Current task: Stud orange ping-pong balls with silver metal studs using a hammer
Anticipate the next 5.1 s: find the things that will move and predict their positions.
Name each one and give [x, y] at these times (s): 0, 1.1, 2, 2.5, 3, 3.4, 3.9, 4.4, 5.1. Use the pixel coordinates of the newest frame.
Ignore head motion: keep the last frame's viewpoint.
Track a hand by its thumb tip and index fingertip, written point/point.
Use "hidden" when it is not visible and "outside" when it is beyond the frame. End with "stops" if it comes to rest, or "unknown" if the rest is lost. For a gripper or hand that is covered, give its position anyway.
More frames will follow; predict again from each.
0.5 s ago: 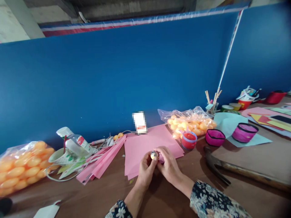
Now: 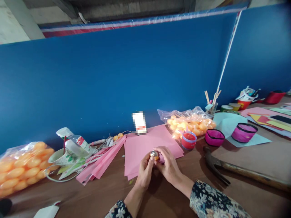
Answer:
orange ping-pong ball with silver studs: [155, 156] [148, 153] [151, 153] stops
claw hammer with wooden handle: [240, 172] [240, 172] [225, 192] [184, 186] [179, 186] [177, 184] stops
left hand: [153, 156]/[157, 153] [144, 152]/[149, 152] [147, 154]/[148, 150] [149, 156]/[148, 152] [150, 157]/[149, 152] [149, 156]/[149, 151] [146, 154]/[148, 152] [149, 156]/[149, 149] [149, 156]/[150, 152]
right hand: [157, 159]/[154, 151] [223, 169]/[219, 156] [224, 195]/[218, 181] [174, 178]/[176, 187] [170, 176]/[172, 184] [169, 175]/[170, 183] [169, 177]/[169, 182] stops

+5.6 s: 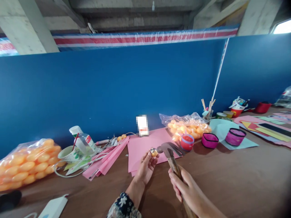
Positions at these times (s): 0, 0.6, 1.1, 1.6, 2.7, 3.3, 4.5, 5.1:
claw hammer with wooden handle: [177, 174] [176, 174] [178, 173] [178, 173] [232, 182] [238, 173] [231, 170] [231, 170]
left hand: [151, 153]/[152, 150] [153, 155]/[155, 151] [153, 155]/[155, 153] [152, 154]/[153, 153] [153, 154]/[154, 152] [153, 155]/[154, 152] [149, 152]/[152, 150] [157, 156]/[155, 149]
right hand: [171, 172]/[170, 176] [172, 172]/[172, 179] [172, 171]/[171, 176] [172, 173]/[170, 176] [223, 181]/[221, 176] [223, 171]/[219, 166] [158, 155]/[157, 146] [159, 156]/[158, 150]

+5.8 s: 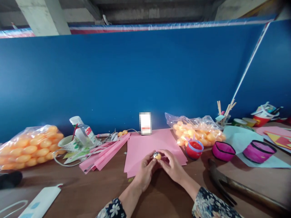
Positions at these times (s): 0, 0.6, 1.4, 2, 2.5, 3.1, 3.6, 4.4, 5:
right hand: [160, 160]/[157, 152] [159, 161]/[156, 153] [159, 161]/[157, 156] [160, 160]/[157, 152] [159, 161]/[156, 155] [163, 157]/[157, 154] [163, 158]/[158, 155] [163, 157]/[160, 156] [163, 157]/[161, 157]

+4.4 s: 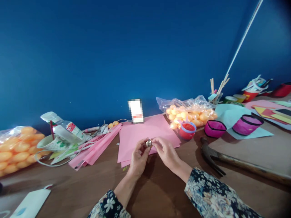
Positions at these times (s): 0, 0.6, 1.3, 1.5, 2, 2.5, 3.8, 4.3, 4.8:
right hand: [155, 143]/[152, 143] [156, 143]/[153, 144] [155, 144]/[149, 142] [153, 147]/[146, 141] [152, 146]/[149, 138] [151, 148]/[147, 142] [151, 149]/[147, 139] [152, 147]/[148, 140] [154, 142]/[151, 141]

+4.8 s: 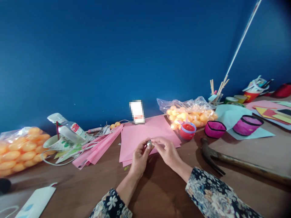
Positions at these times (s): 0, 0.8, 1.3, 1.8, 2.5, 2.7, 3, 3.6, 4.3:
right hand: [155, 142]/[152, 141] [153, 145]/[151, 142] [153, 144]/[150, 141] [154, 144]/[149, 141] [152, 148]/[148, 140] [151, 147]/[149, 140] [151, 146]/[150, 140] [153, 142]/[152, 147] [154, 142]/[155, 149]

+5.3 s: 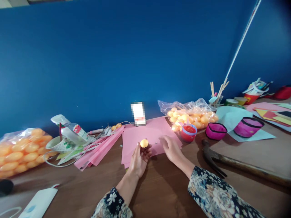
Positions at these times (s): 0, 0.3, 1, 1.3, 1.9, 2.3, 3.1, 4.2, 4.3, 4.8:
orange ping-pong ball with silver studs: [144, 144] [145, 144] [149, 146] [149, 146] [150, 146] [150, 146] [150, 144] stops
left hand: [140, 142]/[147, 142] [140, 142]/[147, 142] [144, 144]/[150, 143] [145, 144]/[150, 142] [144, 144]/[150, 142] [144, 144]/[150, 143] [146, 145]/[148, 139] stops
right hand: [163, 140]/[159, 139] [161, 144]/[156, 142] [160, 145]/[159, 148] [160, 145]/[160, 148] [160, 146]/[159, 148] [159, 146]/[158, 147] [161, 145]/[159, 145] [159, 144]/[157, 144] stops

